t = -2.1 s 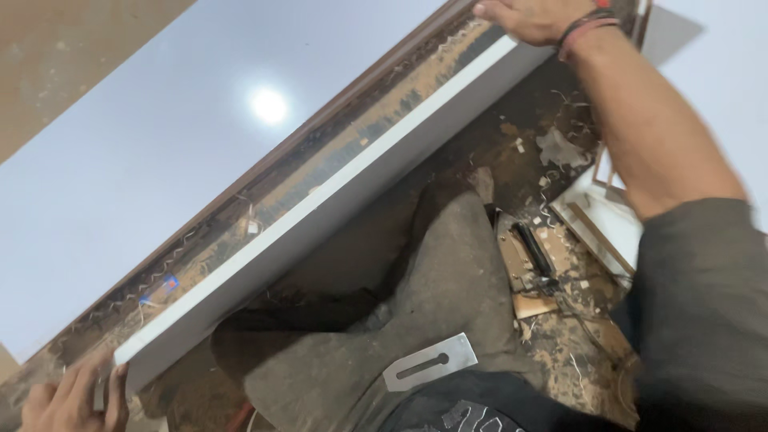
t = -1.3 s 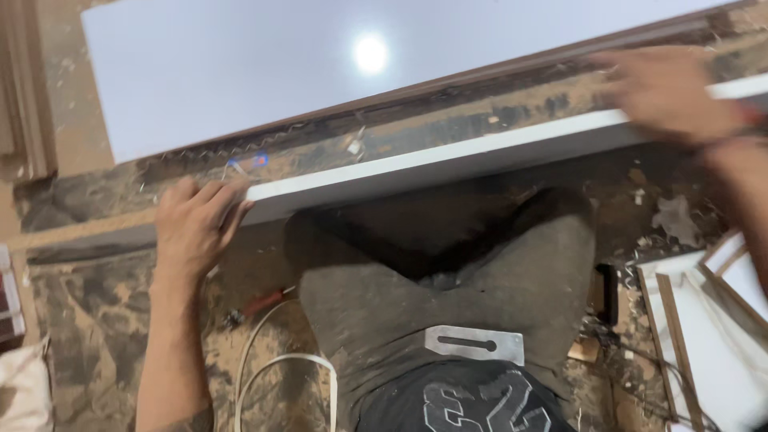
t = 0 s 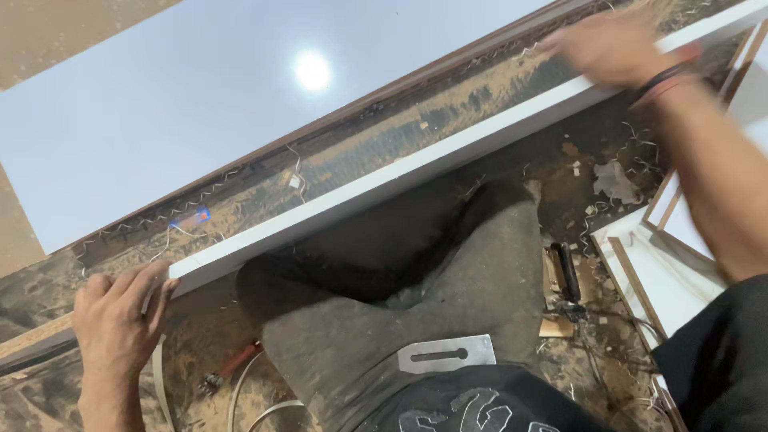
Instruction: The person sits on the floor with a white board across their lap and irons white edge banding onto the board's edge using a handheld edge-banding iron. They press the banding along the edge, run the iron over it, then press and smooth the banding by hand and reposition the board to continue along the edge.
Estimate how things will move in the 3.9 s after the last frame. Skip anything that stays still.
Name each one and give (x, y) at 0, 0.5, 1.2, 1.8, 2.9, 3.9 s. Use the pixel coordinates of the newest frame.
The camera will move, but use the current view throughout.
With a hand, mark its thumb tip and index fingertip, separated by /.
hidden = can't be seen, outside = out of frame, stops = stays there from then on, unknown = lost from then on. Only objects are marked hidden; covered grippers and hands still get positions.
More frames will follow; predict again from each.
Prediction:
long white board: (396, 180) (408, 181) (421, 192) (395, 194) (443, 166) (423, 187)
black-handled iron: (564, 278) (564, 278) (564, 278) (564, 278) (571, 282) (372, 195)
white edge banding strip: (160, 372) (160, 372) (160, 372) hidden outside (149, 377)
left hand: (171, 282)/(163, 270) (165, 288)/(157, 270) (168, 283)/(157, 272) (290, 221)/(278, 215) (244, 239)/(229, 231) (253, 238)/(240, 233)
right hand: (560, 51)/(538, 48) (461, 83)/(452, 74) (218, 279)/(169, 230) (413, 156)/(394, 129) (552, 222)/(562, 224) (358, 102)/(381, 101)

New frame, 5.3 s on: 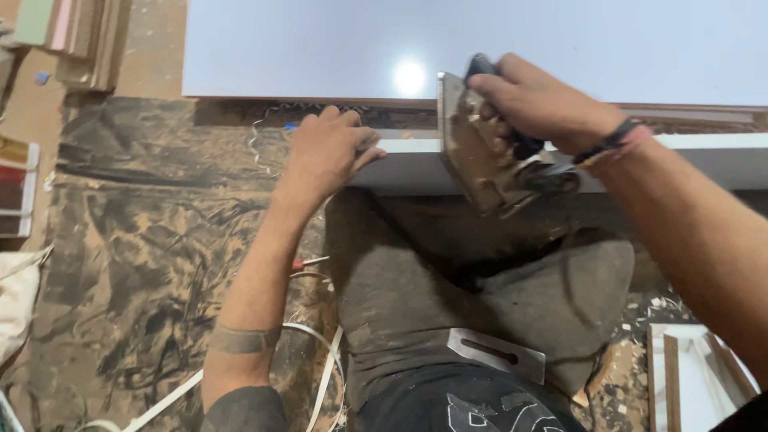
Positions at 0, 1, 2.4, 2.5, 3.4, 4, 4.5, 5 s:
long white board: (612, 170) (561, 165) (584, 172) (584, 172) (584, 172) (593, 169) (576, 173) (644, 186)
black-handled iron: (490, 142) (317, 157) (294, 167) (296, 163) (528, 155) (374, 148) (334, 156) (583, 159)
white edge banding strip: (180, 390) (105, 342) (124, 366) (105, 378) stops
left hand: (380, 155)/(369, 142) (309, 140)/(305, 143) (274, 179)/(263, 151) (283, 169)/(276, 135) (340, 125)/(331, 112) (304, 154)/(301, 141) (280, 153)/(272, 127) (302, 157)/(299, 145)
right hand: (481, 78)/(489, 99) (321, 83)/(340, 97) (313, 81)/(334, 92) (317, 80)/(338, 93) (563, 83)/(566, 97) (357, 77)/(375, 89) (307, 90)/(333, 100) (594, 85)/(591, 103)

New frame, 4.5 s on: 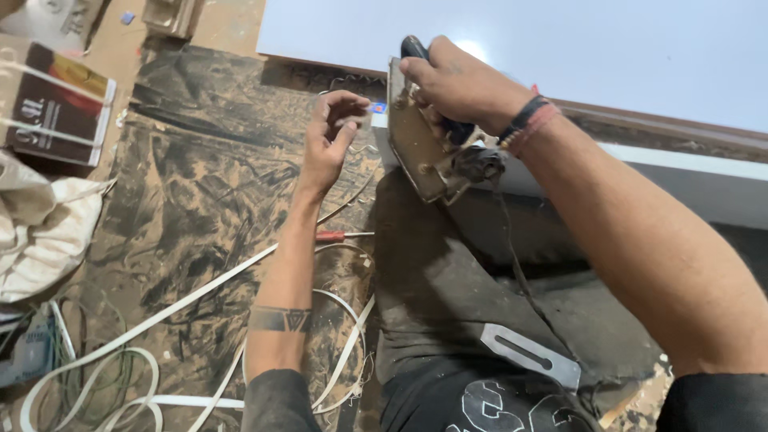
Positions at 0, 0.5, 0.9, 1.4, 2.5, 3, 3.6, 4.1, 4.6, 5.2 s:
long white board: (684, 186) (763, 212) (748, 190) (695, 186) (623, 182) (598, 180) (675, 191) (594, 182) (605, 187) (716, 178)
black-handled iron: (432, 130) (709, 170) (540, 137) (440, 130) outside (653, 388) (665, 370) stops
left hand: (360, 122)/(358, 94) (382, 129)/(382, 116) (363, 112)/(360, 84) (353, 113)/(355, 90) unknown
right hand: (407, 60)/(427, 75) (715, 96)/(704, 116) (524, 65)/(528, 85) (409, 64)/(426, 78) outside (658, 350)/(653, 355) outside/(766, 146) (751, 119)/(720, 145) (753, 106)/(712, 138) (479, 101)/(492, 78)

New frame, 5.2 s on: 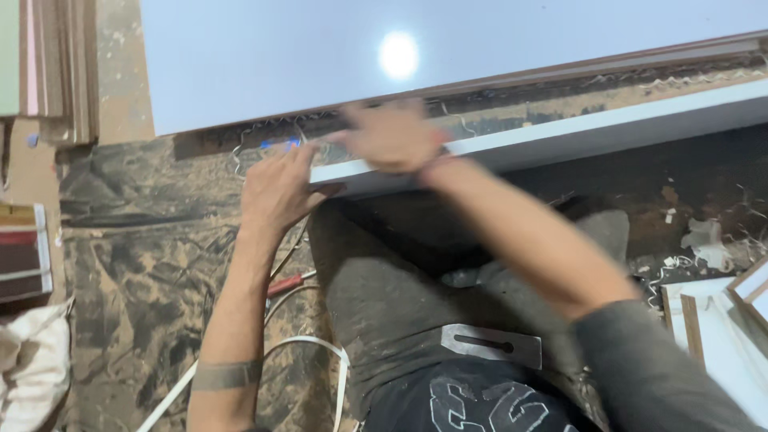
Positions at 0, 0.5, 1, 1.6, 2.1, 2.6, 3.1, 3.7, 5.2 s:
long white board: (576, 136) (523, 144) (447, 158) (413, 177) (430, 177) (444, 181) (465, 164) (473, 159) (380, 175)
slotted metal blade: (492, 346) (492, 346) (492, 346) (492, 346) (481, 339) (554, 276) (668, 124) hidden (556, 74)
left hand: (335, 189)/(309, 151) (314, 192)/(277, 174) (302, 195)/(271, 117) (310, 170)/(299, 134) (488, 124)/(474, 92) (492, 152)/(481, 125) (492, 144)/(479, 117) (488, 144)/(471, 124) (274, 192)/(241, 177)
right hand: (343, 135)/(358, 102) (629, 138)/(641, 95) (449, 151)/(458, 121) (661, 152)/(668, 146) (504, 364)/(507, 332) (571, 246)/(567, 242) (677, 117)/(653, 120) (628, 111)/(607, 116) (499, 122)/(481, 130)

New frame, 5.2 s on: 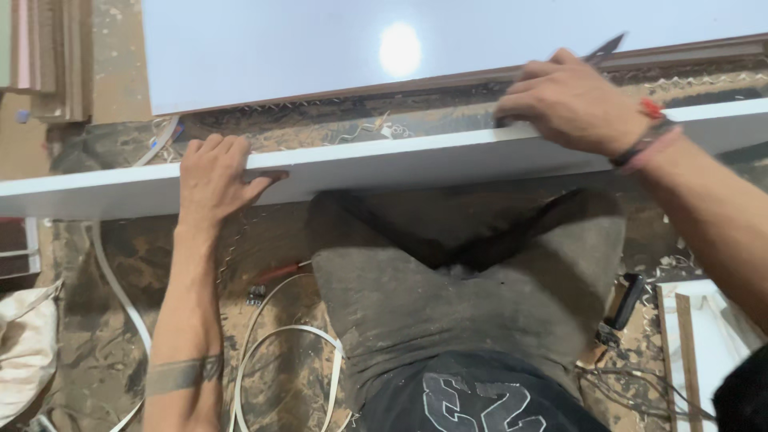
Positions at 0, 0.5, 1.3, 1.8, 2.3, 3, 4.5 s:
long white board: (396, 163) (492, 158) (537, 155) (487, 158) (446, 161) (456, 158) (499, 155)
slotted metal blade: (594, 58) outside (684, 51) (627, 59) (557, 67) (544, 78) (271, 94)
left hand: (277, 179)/(243, 161) (490, 160)/(467, 141) (500, 166)/(476, 143) (463, 167)/(446, 129) (375, 173)/(339, 146) (218, 166)/(173, 145) (314, 173)/(252, 156)
right hand: (525, 110)/(504, 119) (696, 110)/(652, 110) (748, 116)/(719, 113) (551, 123)/(533, 130) (484, 124)/(465, 129) (485, 112)/(463, 118) (244, 156)/(246, 157)

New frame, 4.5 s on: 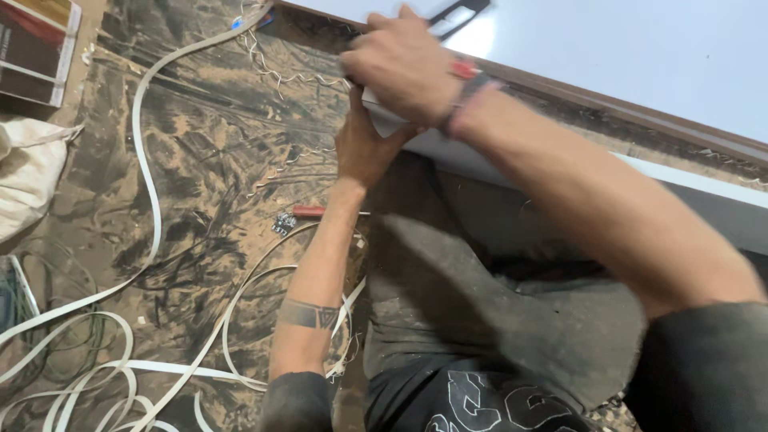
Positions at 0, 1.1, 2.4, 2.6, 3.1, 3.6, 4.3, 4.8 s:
long white board: (636, 192) (619, 192) (695, 209) (608, 198) (546, 182) (560, 179) (594, 186) (625, 191)
slotted metal blade: (446, 22) (550, 348) stops
small sanding block: hidden hidden (614, 197) (564, 148) (244, 71) (374, 112) hidden hidden
left hand: (421, 127)/(361, 80) (505, 156)/(496, 137) (630, 219)/(657, 170) (536, 157)/(596, 104) (279, 53)/(270, 72) (405, 128)/(397, 108) (310, 93)/(322, 79) (616, 186)/(618, 167)
right hand: (370, 76)/(371, 79) outside (723, 220)/(748, 193) (620, 208)/(653, 174) (615, 195)/(656, 184) (618, 195)/(659, 186) (649, 206)/(703, 192) (657, 204)/(701, 191)

